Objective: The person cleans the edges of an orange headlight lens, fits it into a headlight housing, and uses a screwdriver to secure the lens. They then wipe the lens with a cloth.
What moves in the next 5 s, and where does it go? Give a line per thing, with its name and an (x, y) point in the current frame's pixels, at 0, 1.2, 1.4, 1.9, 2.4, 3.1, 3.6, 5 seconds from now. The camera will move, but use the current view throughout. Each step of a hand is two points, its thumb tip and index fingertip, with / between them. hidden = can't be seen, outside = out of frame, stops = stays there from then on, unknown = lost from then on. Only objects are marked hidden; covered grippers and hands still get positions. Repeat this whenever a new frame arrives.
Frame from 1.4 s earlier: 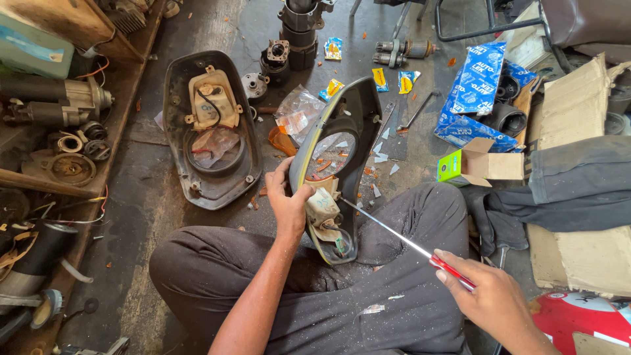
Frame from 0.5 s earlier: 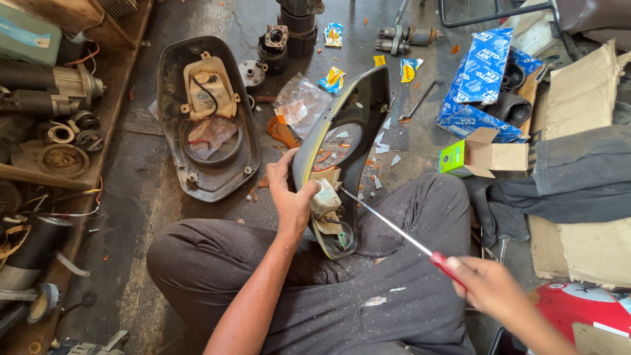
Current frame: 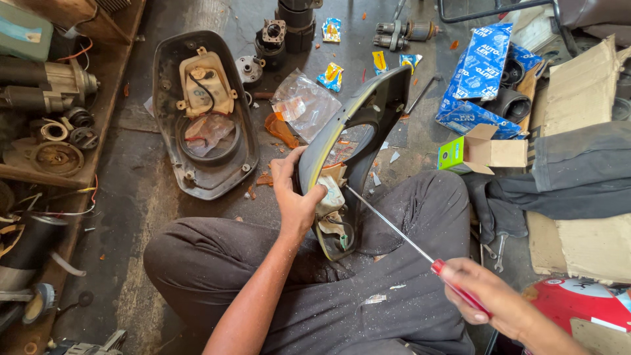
long red-handled screwdriver: (419, 250) (415, 245) (416, 246) (417, 245) (416, 252) (437, 286) (438, 287) (443, 265)
left hand: (320, 187)/(306, 150) (318, 190)/(307, 150) (319, 188)/(309, 148) (318, 185)/(309, 144) (323, 193)/(316, 149) (313, 188)/(309, 142) (313, 186)/(309, 142) (319, 188)/(316, 143)
right hand: (449, 272)/(442, 279) (446, 288)/(451, 267) (447, 263)/(433, 274) (449, 273)/(441, 271) (444, 275)/(437, 294) (483, 327)/(476, 294) (481, 328)/(472, 294) (494, 297)/(501, 267)

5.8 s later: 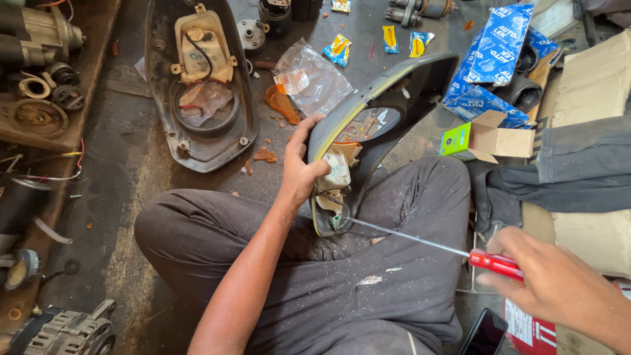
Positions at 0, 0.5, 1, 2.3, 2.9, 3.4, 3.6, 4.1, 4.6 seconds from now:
dark grey headlight housing with orange lens: (367, 139) (368, 139) (370, 141) (367, 141) (370, 149) (378, 153) (376, 148) (311, 103) (402, 147)
long red-handled screwdriver: (440, 247) (441, 245) (441, 247) hidden (433, 255) (424, 260) (423, 255) (455, 129) (397, 43)
left hand: (325, 166)/(324, 118) (326, 166)/(326, 119) (327, 167)/(328, 119) (326, 154)/(331, 111) (330, 162)/(337, 120) (337, 168)/(346, 124) (333, 166)/(341, 123) (260, 133)/(268, 106) (341, 156)/(387, 150)
right hand: (480, 277)/(491, 254) (493, 269)/(491, 244) (484, 262)/(486, 263) (468, 240)/(472, 225) (461, 273)/(467, 261) (451, 279)/(467, 277) (451, 275)/(466, 272) (460, 157)/(472, 156) (454, 139)/(420, 116)

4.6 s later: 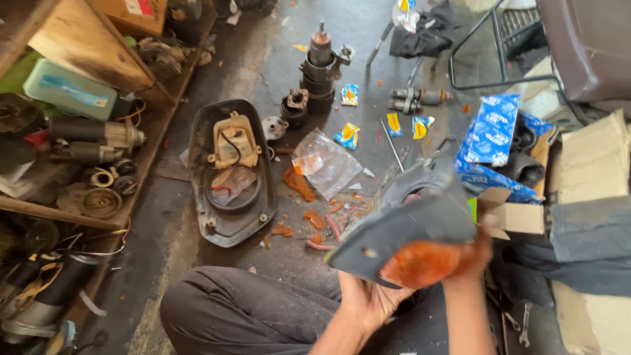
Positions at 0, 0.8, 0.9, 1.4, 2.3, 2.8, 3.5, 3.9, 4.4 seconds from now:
dark grey headlight housing with orange lens: (409, 229) (395, 212) (390, 219) (361, 222) (394, 186) (398, 204) (401, 212) (394, 205) (406, 215)
dark grey cloth: (587, 247) (587, 247) (587, 247) (587, 247) (602, 267) (612, 255) (623, 256) (583, 251) (609, 274)
left hand: (351, 239)/(394, 233) (302, 200)/(327, 202) (302, 194)/(327, 192) (281, 211)/(305, 205) (366, 219)/(366, 191) (371, 242)/(367, 209) (357, 246)/(360, 209) (353, 230)/(370, 210) (329, 236)/(349, 214)
right hand: (459, 220)/(425, 198) (400, 234)/(441, 186) (410, 225)/(430, 187) (539, 281)/(562, 260) (430, 284)/(452, 265) (455, 207)/(455, 174) (485, 208)/(471, 171) (380, 268)/(395, 241) (459, 286)/(481, 217)

